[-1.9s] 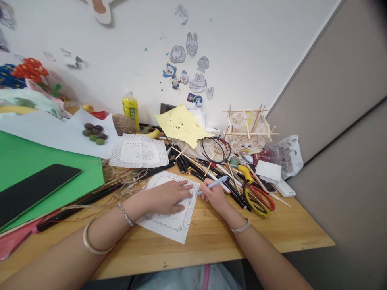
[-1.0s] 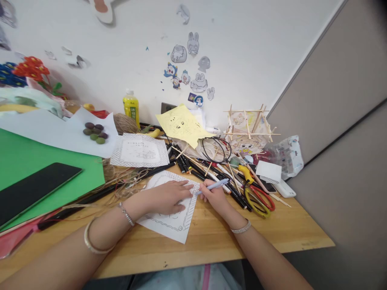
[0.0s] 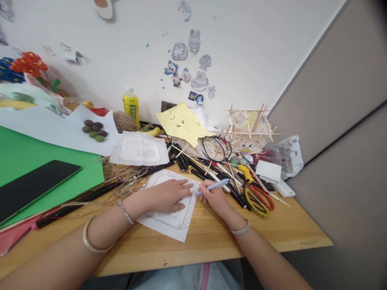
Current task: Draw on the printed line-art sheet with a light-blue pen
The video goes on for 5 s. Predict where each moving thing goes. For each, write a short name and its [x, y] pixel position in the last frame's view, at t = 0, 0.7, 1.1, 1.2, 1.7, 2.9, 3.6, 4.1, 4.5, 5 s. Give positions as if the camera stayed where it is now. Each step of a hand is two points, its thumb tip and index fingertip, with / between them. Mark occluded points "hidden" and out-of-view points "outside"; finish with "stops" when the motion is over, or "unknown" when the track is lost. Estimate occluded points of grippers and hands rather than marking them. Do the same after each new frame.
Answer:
left hand: [182, 207]/[193, 198] [182, 207]/[192, 198] [184, 205]/[191, 196] [184, 204]/[192, 194] [183, 204]/[192, 194] [187, 207]/[194, 188] [187, 207]/[194, 189] [189, 207]/[193, 189] [188, 206]/[193, 189] [189, 203]/[192, 186]

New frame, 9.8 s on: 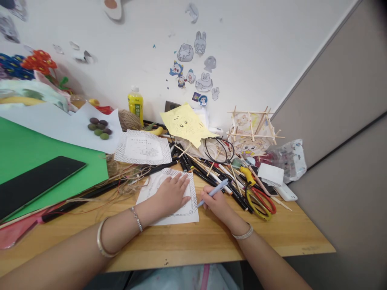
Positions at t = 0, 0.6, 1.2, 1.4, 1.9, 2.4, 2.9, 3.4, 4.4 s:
left hand: [189, 197]/[189, 181] [189, 196]/[189, 179] [189, 196]/[189, 180] [189, 196]/[189, 180] [189, 196]/[189, 179] [188, 195]/[188, 179] [189, 194]/[189, 179] [194, 206]/[189, 179] [193, 206]/[188, 179]

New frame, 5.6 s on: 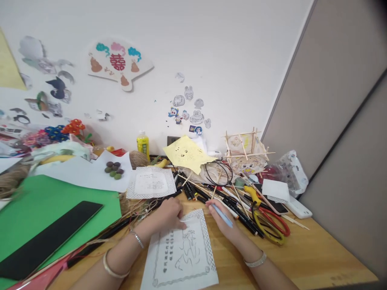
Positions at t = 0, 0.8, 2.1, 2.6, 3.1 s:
light-blue pen: [222, 215] [216, 220] [236, 208] stops
white line-art sheet with patterned border: [180, 252] [181, 256] [195, 197] [194, 208] [199, 196]
left hand: [184, 226]/[180, 217] [196, 226]/[194, 223] [178, 183]/[174, 180] [180, 184]/[179, 182] [189, 194]/[187, 196]
right hand: [211, 206]/[207, 205] [203, 217]/[199, 218] [222, 197]/[221, 200] [215, 202]/[216, 203] [219, 197]/[219, 200]

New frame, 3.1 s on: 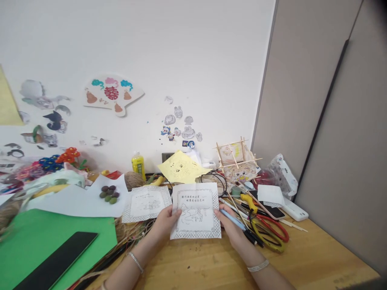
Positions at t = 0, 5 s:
white line-art sheet with patterned border: [195, 211] [194, 227]
left hand: [186, 211]/[185, 212] [183, 225]/[190, 215]

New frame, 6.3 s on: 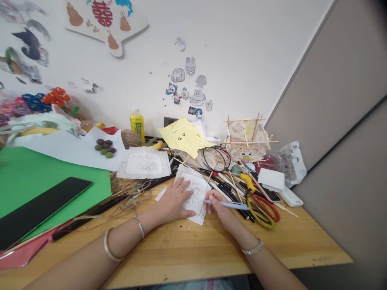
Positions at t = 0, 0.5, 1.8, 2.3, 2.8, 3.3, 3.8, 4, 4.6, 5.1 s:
light-blue pen: [227, 205] [223, 200] [221, 204] [222, 205] [220, 205] [220, 203] [215, 207] [214, 207] [215, 206] [216, 203]
white line-art sheet with patterned border: [187, 194] [187, 194] [207, 205] [203, 201] [200, 198] [204, 200] stops
left hand: [192, 216]/[194, 193] [194, 214]/[192, 194] [190, 223]/[203, 213] unknown
right hand: [209, 195]/[206, 201] [204, 200]/[214, 208] [203, 202]/[208, 213] [204, 203]/[208, 209] [203, 205]/[210, 217] [205, 206]/[205, 208] [198, 210]/[205, 220] [199, 210]/[204, 219] [199, 211]/[206, 218] [201, 211]/[207, 218]

